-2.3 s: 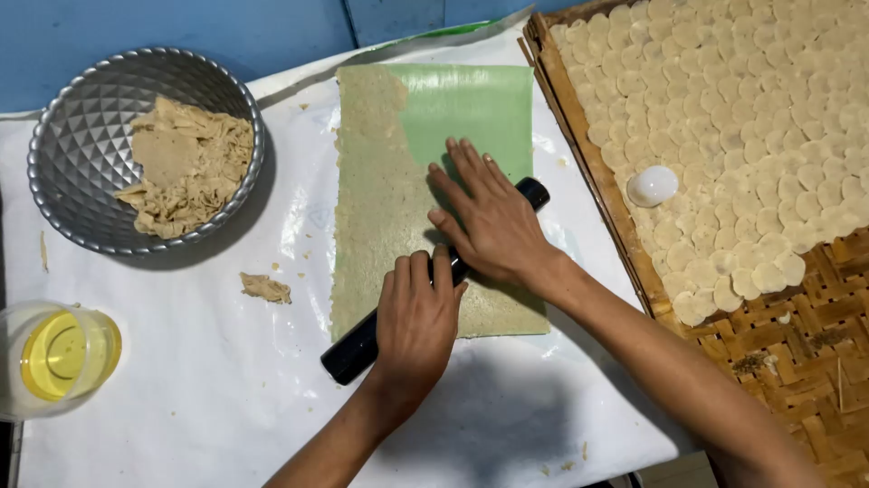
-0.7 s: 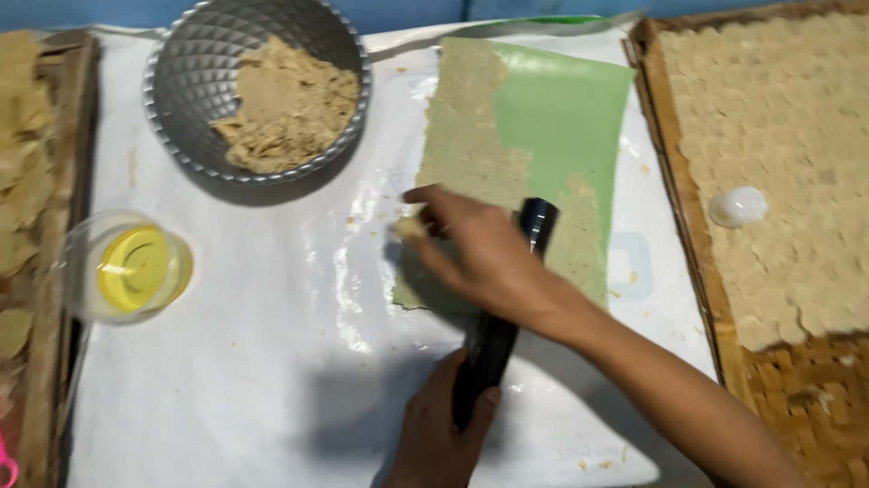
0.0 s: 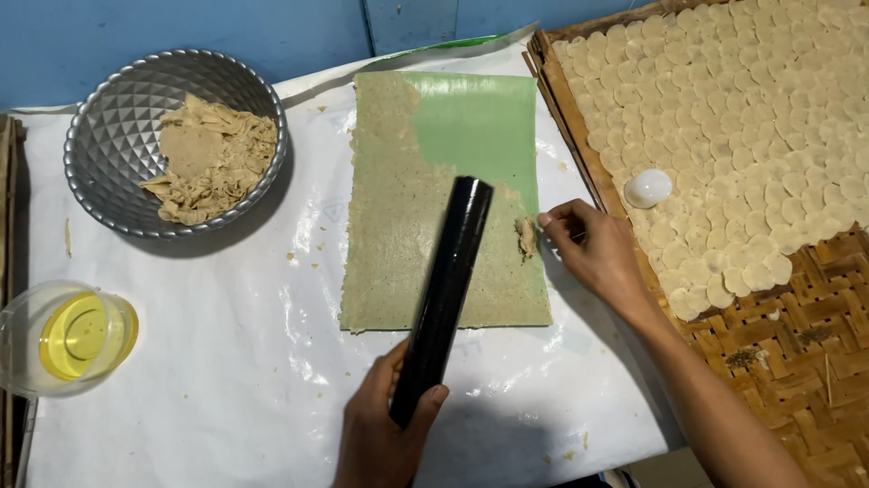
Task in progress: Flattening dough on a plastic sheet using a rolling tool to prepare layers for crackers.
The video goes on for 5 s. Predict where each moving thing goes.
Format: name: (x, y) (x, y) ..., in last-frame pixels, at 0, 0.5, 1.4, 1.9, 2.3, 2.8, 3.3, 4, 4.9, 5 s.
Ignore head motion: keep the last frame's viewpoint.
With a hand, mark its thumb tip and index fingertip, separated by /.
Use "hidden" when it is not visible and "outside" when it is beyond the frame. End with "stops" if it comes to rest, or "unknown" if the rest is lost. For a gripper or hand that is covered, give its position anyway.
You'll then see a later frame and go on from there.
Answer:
black rolling pin: (440, 305) (438, 285) (457, 294) (457, 323) (468, 345) (461, 292) (466, 335) (465, 325) (480, 382) (485, 393)
green plastic sheet with flattened dough: (445, 201) (445, 206) (426, 245) stops
left hand: (438, 397)/(412, 346) (419, 361)/(391, 319) (448, 314)/(454, 271) (459, 369)/(455, 308) (471, 370)/(467, 321) (476, 304)/(470, 255) (501, 411)/(472, 339) (496, 334)/(478, 295) (515, 462)/(489, 393) (509, 453)/(492, 401)
right hand: (546, 226)/(552, 227) (525, 118)/(526, 99) (525, 251)/(518, 210) (527, 324)/(540, 265) (555, 359)/(553, 320) (533, 252)/(534, 218) (544, 348)/(561, 288) (551, 277)/(551, 249) (562, 425)/(566, 367) (568, 437)/(574, 390)

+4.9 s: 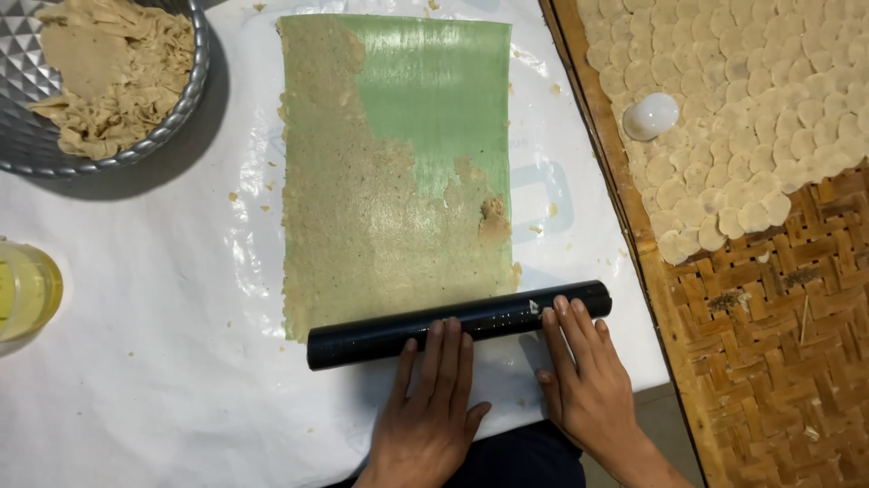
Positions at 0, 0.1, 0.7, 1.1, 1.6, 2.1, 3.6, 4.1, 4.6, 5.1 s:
black rolling pin: (459, 325) (464, 337) (443, 292) (466, 344) (499, 348) (444, 314) (438, 352) (478, 332) (399, 323) (443, 286)
left hand: (491, 402)/(468, 338) (486, 395)/(471, 346) (448, 307)/(430, 261) (470, 378)/(444, 328) (461, 422)/(444, 360) (429, 405)/(408, 350) (404, 372)/(415, 342) (440, 424)/(431, 360) (374, 361)/(430, 348) (442, 364)/(418, 326)
right hand: (540, 366)/(549, 311) (545, 377)/(555, 334) (439, 245)/(440, 193) (480, 358)/(479, 296) (557, 397)/(558, 374) (496, 342)/(490, 329) (609, 292)/(616, 274) (580, 271)/(552, 245) (522, 285)/(515, 253) (475, 299)/(470, 278)

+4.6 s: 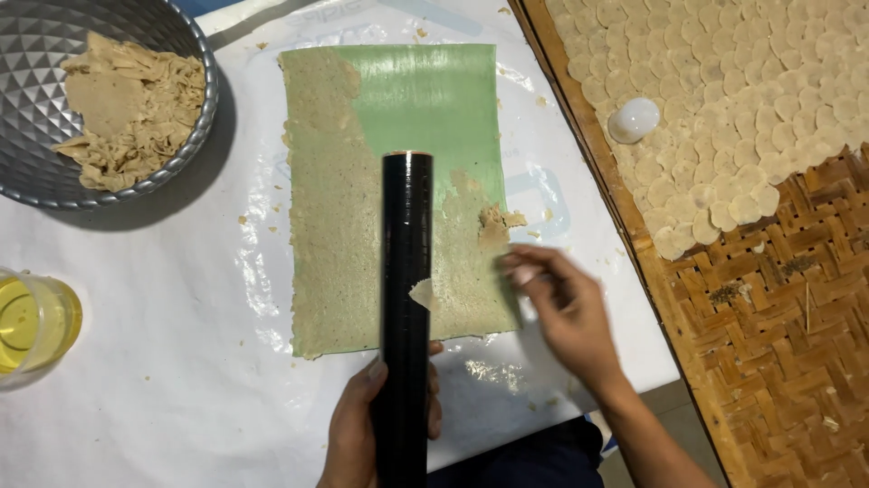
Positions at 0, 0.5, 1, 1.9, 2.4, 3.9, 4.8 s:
black rolling pin: (406, 325) (445, 287) (417, 286) (397, 275) (424, 240) (431, 169) (431, 208)
left hand: (384, 363)/(437, 349) (449, 362)/(424, 327) (424, 360)/(404, 336) (397, 356)/(372, 326) (419, 258)/(416, 215) (423, 193)/(397, 154) (433, 166)/(412, 130)
right hand: (521, 281)/(512, 251) (476, 296)/(470, 277) (531, 201)/(529, 192) (441, 222)/(442, 214) (627, 151)/(615, 117) (545, 44)/(533, 18) (500, 150)/(504, 107)

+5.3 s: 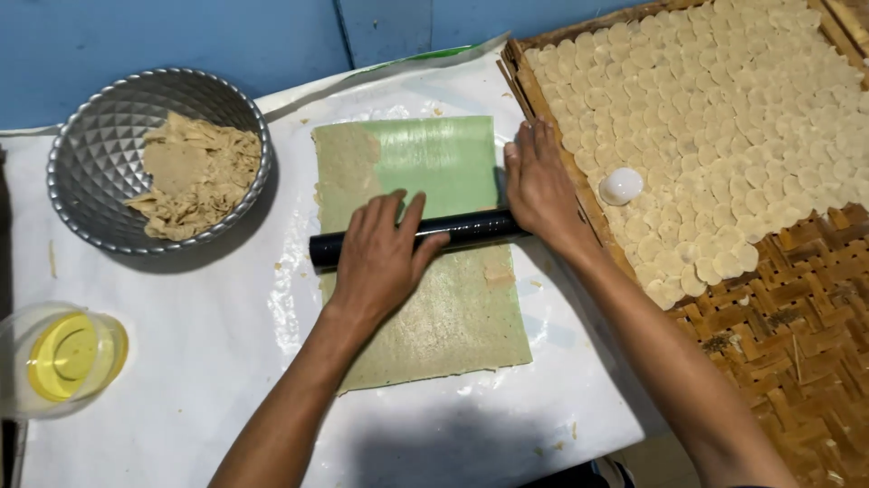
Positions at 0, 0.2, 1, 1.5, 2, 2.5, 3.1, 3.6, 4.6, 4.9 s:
black rolling pin: (441, 233) (444, 239) (425, 258) (433, 250) (432, 277) (439, 287) (447, 283) (446, 258) (430, 247) (441, 285)
left hand: (446, 238)/(422, 197) (436, 259)/(426, 221) (426, 228)/(403, 186) (441, 255)/(411, 202) (448, 293)/(420, 243) (459, 318)/(426, 267) (464, 314)/(433, 262) (466, 250)/(426, 207) (447, 240)/(406, 191) (456, 325)/(429, 275)
right hand: (510, 147)/(523, 127) (522, 169)/(524, 139) (488, 211)/(498, 172) (510, 202)/(518, 154) (506, 250)/(520, 202) (506, 281)/(524, 227) (509, 291)/(525, 236) (505, 241)/(517, 191) (492, 220)/(508, 169) (512, 302)/(521, 245)

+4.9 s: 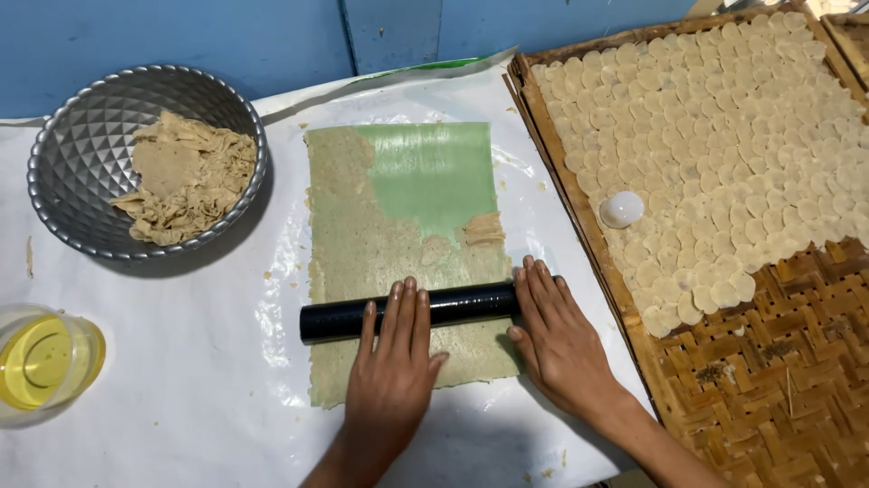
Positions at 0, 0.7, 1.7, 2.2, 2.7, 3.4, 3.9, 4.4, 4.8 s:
black rolling pin: (433, 308) (432, 306) (370, 335) (368, 325) (368, 317) (384, 317) (389, 316) (379, 327) (364, 333)
left hand: (448, 351)/(421, 297) (440, 332)/(421, 289) (379, 390)/(373, 361) (376, 384)/(372, 360) (376, 383)/(372, 358) (389, 389)/(384, 360) (392, 389)/(386, 362) (386, 403)/(382, 373) (373, 407)/(369, 378)
right hand: (507, 328)/(518, 269) (425, 254)/(424, 203) (543, 298)/(522, 255) (544, 284)/(528, 233) (530, 266)/(538, 276) (530, 283)/(530, 275) (522, 303)/(520, 291) (544, 282)/(547, 272) (535, 259)/(537, 249)

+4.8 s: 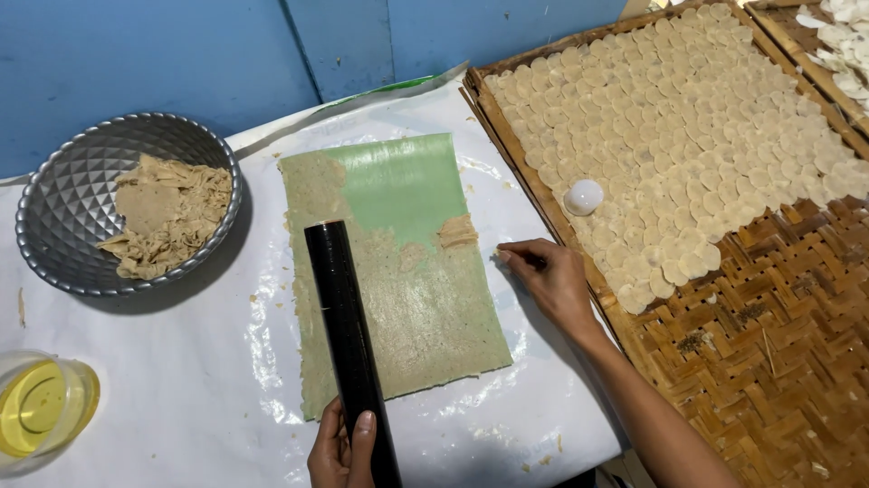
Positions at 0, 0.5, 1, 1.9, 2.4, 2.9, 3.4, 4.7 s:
black rolling pin: (350, 352) (329, 364) (338, 373) (361, 415) (398, 388) (380, 374) (346, 326) (397, 311)
green plastic sheet with flattened dough: (387, 267) (387, 267) (387, 267) (396, 289) (348, 328) stops
left hand: (365, 423)/(360, 396) (344, 427)/(350, 405) (352, 434)/(354, 406) outside/(353, 460) (393, 418)/(373, 375) (390, 394)/(336, 355) (345, 355)/(293, 325) (371, 246)/(326, 200)
right hand: (502, 260)/(503, 251) (414, 272)/(415, 271) (424, 291)/(429, 294) (495, 412)/(481, 400) (459, 353)/(458, 312) (402, 335)/(382, 288) (331, 242)/(335, 199) (410, 253)/(425, 212)

